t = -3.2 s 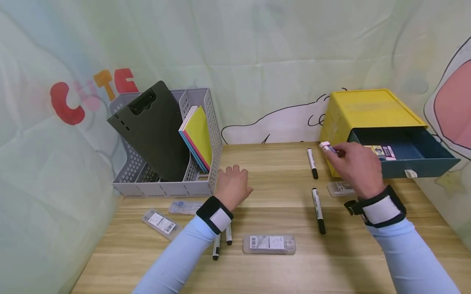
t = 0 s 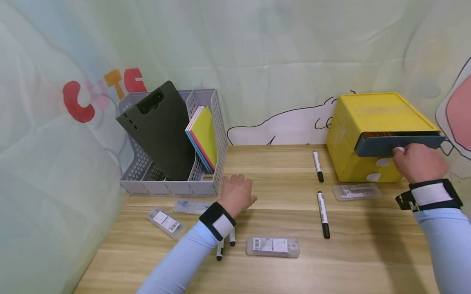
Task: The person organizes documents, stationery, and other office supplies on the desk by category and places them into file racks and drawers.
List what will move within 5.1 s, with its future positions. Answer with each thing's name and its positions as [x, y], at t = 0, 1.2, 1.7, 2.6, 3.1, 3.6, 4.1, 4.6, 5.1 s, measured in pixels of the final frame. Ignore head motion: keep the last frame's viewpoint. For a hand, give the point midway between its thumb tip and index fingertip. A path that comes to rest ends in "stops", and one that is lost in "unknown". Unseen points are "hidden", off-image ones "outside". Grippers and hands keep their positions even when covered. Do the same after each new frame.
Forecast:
yellow drawer: [378, 164] [388, 166] [397, 175] stops
white marker with black cap: [233, 235] [233, 235] [233, 235] [233, 235] [233, 235] [240, 223] [240, 218] [259, 200] [277, 199]
left hand: [243, 192] [241, 197] [234, 194] [226, 193] [223, 202] [228, 206] [228, 199] [236, 195] [258, 197]
right hand: [390, 158] [381, 175] [394, 196] [364, 173] [316, 183] [299, 198] [296, 204] [291, 202] [275, 204]

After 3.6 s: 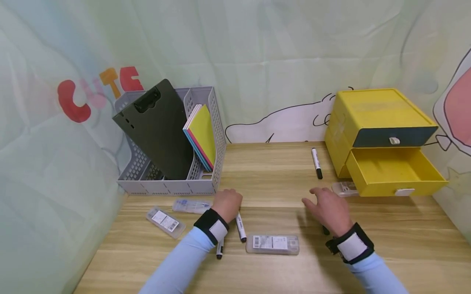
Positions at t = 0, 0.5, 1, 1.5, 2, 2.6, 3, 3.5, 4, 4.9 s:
white marker with black cap: [239, 222] [239, 217] [258, 198] [276, 197] [281, 197] [333, 169] [372, 165] [370, 167] [363, 166] [363, 163]
left hand: [227, 204] [227, 198] [235, 194] [257, 195] [254, 192] [240, 192] [240, 193] [239, 195] [236, 198] [225, 199]
right hand: [298, 195] [295, 201] [290, 199] [274, 202] [281, 202] [327, 179] [364, 177] [365, 175] [361, 171] [355, 168]

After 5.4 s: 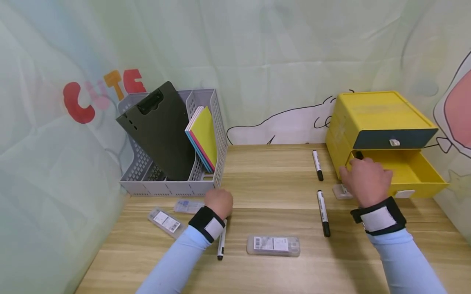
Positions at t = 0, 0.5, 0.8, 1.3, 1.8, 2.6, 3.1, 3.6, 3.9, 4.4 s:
white marker with black cap: [222, 238] [222, 239] [213, 246] [239, 220] [240, 219] [267, 196] [276, 194] [298, 181] [325, 169] [375, 167]
left hand: [217, 207] [218, 209] [221, 207] [229, 201] [230, 201] [241, 190] [256, 192] [242, 189] [237, 192] [237, 192]
right hand: [337, 168] [311, 185] [303, 195] [301, 198] [300, 198] [284, 194] [275, 198] [298, 190] [322, 181] [371, 181]

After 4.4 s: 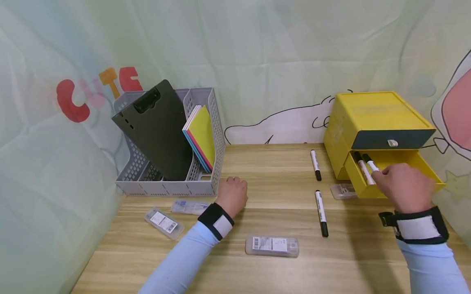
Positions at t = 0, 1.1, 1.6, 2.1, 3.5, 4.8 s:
white marker with black cap: [374, 167] [368, 167] [364, 168] [361, 173] hidden hidden
white marker with black cap: [322, 213] [322, 213] [322, 213] [322, 213] [320, 214] [282, 203]
left hand: [235, 192] [234, 195] [233, 196] [234, 197] [237, 197] [257, 201]
right hand: [370, 182] [366, 180] [361, 179] [360, 175] [309, 209] [277, 207]

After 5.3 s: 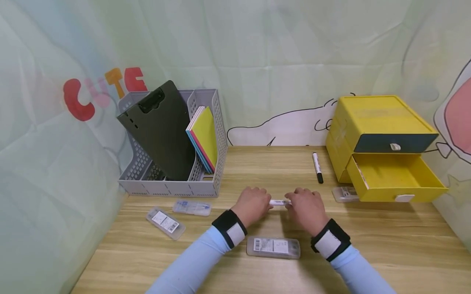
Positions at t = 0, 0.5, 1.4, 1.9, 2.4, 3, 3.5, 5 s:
white marker with black cap: [281, 203] [283, 190] [288, 194] [297, 196] [315, 190] [359, 175] [376, 171] [361, 168]
left hand: [258, 204] [259, 200] [273, 213] [256, 208] [244, 204] stops
right hand: [276, 201] [285, 199] [277, 196] [286, 196] [305, 192] [347, 180] [366, 175] [354, 172]

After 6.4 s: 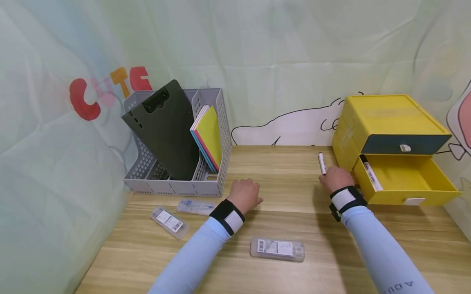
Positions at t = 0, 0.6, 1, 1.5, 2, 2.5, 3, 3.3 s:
white marker with black cap: [322, 167] [323, 166] [322, 168] [311, 170] [293, 184] [280, 192] [279, 182] [283, 181]
left hand: [249, 196] [250, 190] [251, 189] [252, 189] [255, 186] [254, 194] [254, 193] [259, 196]
right hand: [314, 180] [314, 182] [318, 181] [311, 186] [298, 192] [286, 192] [292, 180] [283, 183]

